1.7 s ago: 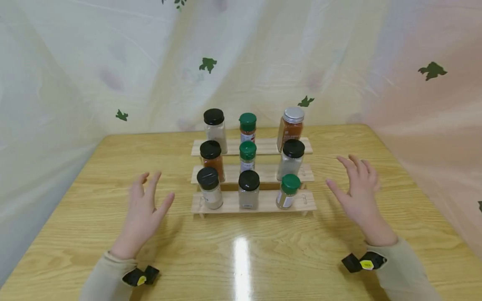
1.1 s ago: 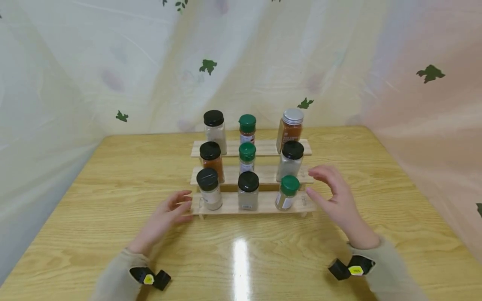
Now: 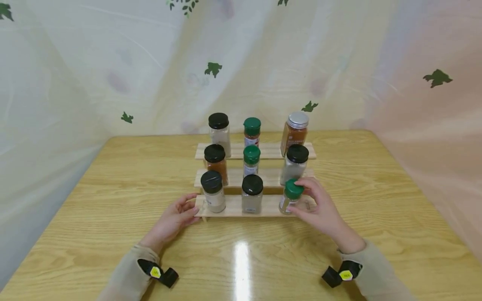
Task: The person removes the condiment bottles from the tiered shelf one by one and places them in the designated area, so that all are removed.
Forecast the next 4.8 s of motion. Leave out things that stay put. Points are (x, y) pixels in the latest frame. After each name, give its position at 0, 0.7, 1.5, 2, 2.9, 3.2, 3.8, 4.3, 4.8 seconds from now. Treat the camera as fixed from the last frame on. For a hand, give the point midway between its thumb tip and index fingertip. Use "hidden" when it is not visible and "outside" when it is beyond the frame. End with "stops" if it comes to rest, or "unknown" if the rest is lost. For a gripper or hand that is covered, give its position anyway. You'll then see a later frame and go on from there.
small green-capped spice bottle: (291, 196) (291, 197) (318, 187) (343, 171) (330, 162) (326, 162) (323, 159) stops
right hand: (292, 196) (293, 196) (329, 179) (350, 161) (332, 156) (329, 155) (325, 153) (324, 152) (328, 149)

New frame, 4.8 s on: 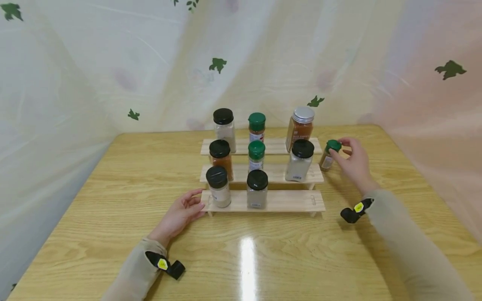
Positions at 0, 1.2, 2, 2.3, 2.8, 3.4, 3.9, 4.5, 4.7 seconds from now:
right hand: (334, 145) (335, 151) (281, 177) (268, 185) (261, 190) stops

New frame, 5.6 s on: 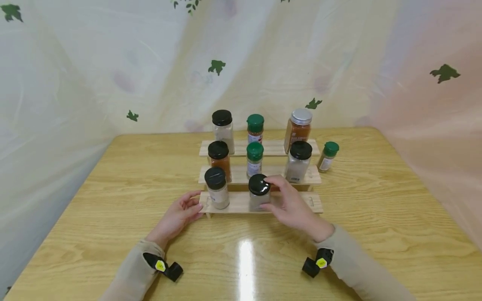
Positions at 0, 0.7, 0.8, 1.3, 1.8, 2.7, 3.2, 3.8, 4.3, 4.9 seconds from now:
square black-lidded jar of grey spice: (259, 193) (295, 192) (303, 192) (329, 191) (342, 190) (351, 172) (349, 167) (349, 161) (348, 157) (348, 156)
right hand: (263, 193) (297, 191) (306, 192) (334, 191) (350, 189) (358, 168) (356, 163) (356, 157) (356, 154) (355, 153)

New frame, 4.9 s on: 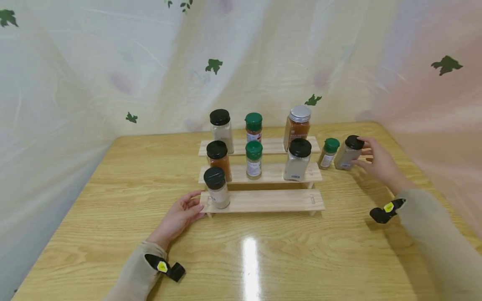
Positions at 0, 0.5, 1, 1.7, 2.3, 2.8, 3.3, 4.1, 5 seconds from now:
right hand: (356, 149) (362, 143) (357, 148) (325, 159) (274, 177) (240, 184) (224, 187) (218, 187) (217, 189)

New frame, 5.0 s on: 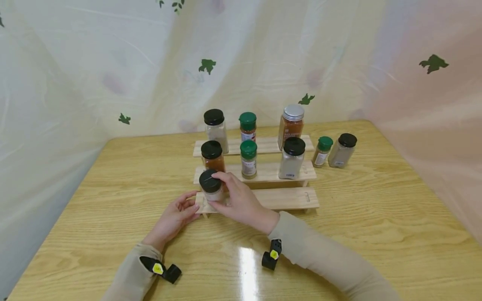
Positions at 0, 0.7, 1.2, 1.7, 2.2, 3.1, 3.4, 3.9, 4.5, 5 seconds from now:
round black-capped shaker of pale spice: (212, 189) (216, 192) (219, 196) (228, 193) (244, 188) (282, 192) (298, 193) (324, 192) (344, 190) (357, 186)
right hand: (212, 189) (216, 192) (220, 197) (230, 195) (244, 189) (284, 193) (301, 194) (329, 193) (350, 190) (363, 181)

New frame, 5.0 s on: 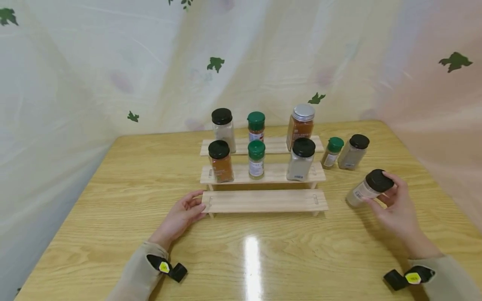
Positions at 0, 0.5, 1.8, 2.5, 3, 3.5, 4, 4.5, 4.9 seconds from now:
round black-capped shaker of pale spice: (369, 189) (374, 181) (380, 157) (381, 153) stops
right hand: (375, 184) (381, 179) (386, 150) (385, 148) (384, 146) (402, 142) (407, 136) (370, 137) (341, 142)

